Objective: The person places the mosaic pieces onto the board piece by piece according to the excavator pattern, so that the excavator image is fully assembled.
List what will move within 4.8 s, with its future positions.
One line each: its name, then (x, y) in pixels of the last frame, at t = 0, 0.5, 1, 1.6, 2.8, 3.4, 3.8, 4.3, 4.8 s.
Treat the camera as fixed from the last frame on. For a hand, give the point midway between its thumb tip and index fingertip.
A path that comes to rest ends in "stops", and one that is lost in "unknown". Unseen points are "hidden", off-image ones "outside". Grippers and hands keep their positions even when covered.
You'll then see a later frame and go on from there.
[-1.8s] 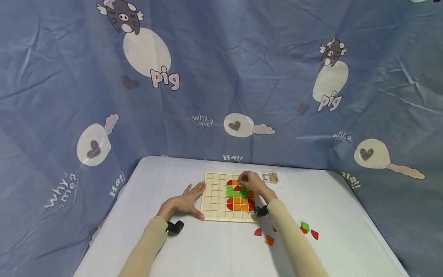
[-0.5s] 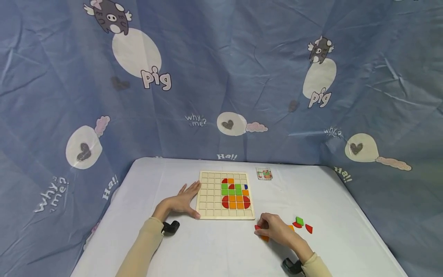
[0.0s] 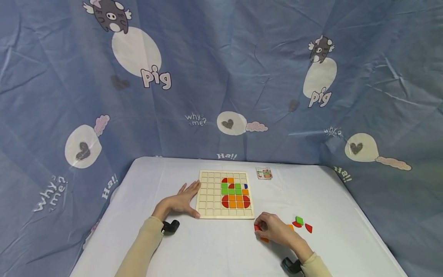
red quarter-circle tile: (257, 228) (250, 196) (240, 179) stops
orange square tile: (265, 239) (265, 239) (265, 239) (265, 239) (265, 239) (265, 239) (265, 239) (265, 236) (253, 217)
right hand: (250, 229) (243, 197) (233, 181) (232, 181) (248, 191) (273, 226) (267, 229) (259, 238) (248, 219)

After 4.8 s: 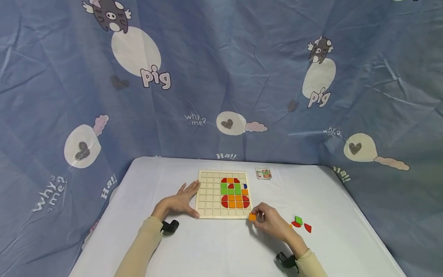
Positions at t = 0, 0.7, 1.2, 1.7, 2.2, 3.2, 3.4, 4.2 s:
orange square tile: (253, 217) (218, 187) stops
green square tile: (283, 227) (283, 227) (283, 227) (283, 227) (283, 227) (282, 226) (282, 226) (234, 195)
right hand: (247, 219) (213, 188) (212, 186) (212, 186) (227, 195) (276, 227) (276, 226) (230, 197)

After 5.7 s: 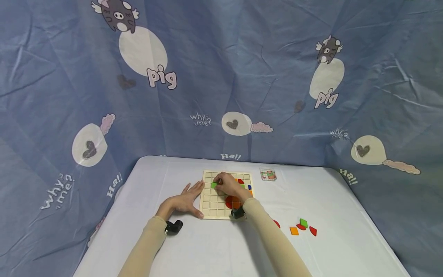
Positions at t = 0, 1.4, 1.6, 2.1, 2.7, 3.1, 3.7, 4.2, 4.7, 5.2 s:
red quarter-circle tile: (278, 224) (278, 224) (278, 224) (275, 221) (273, 221) (265, 213) (222, 189) (212, 185) (208, 186) (208, 186)
right hand: (209, 185) (262, 217) (271, 225) (268, 223) (270, 222) (260, 214) (218, 190) (207, 184) (204, 185) (203, 185)

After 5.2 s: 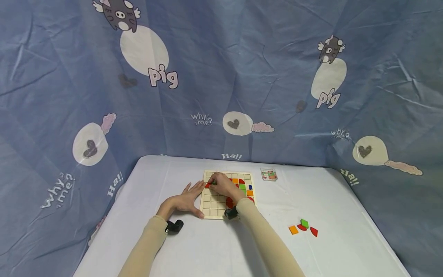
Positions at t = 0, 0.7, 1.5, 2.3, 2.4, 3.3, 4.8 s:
green square tile: (305, 223) (305, 223) (305, 223) (305, 223) (305, 223) (302, 222) (210, 192)
right hand: (204, 185) (208, 183) (266, 219) (299, 224) (297, 223) (295, 223) (205, 192)

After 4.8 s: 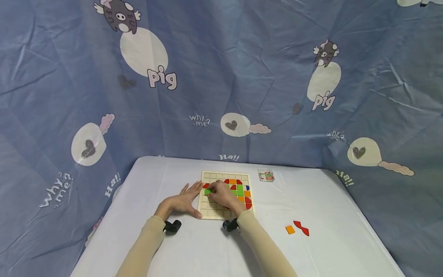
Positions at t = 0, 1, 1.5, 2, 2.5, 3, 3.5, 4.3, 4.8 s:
right hand: (203, 193) (201, 191) (201, 191) (201, 191) (201, 191) (202, 190) (225, 204) (285, 233) (282, 229)

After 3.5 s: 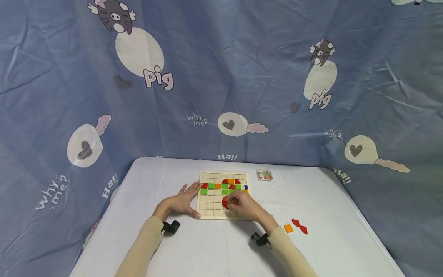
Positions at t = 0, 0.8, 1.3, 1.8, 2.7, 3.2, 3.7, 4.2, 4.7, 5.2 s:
orange square tile: (289, 229) (288, 229) (285, 227) (256, 215) (205, 197) stops
right hand: (223, 204) (283, 231) (280, 228) (251, 217) (200, 198) (199, 198) (208, 199) (249, 213) (289, 220) (291, 223)

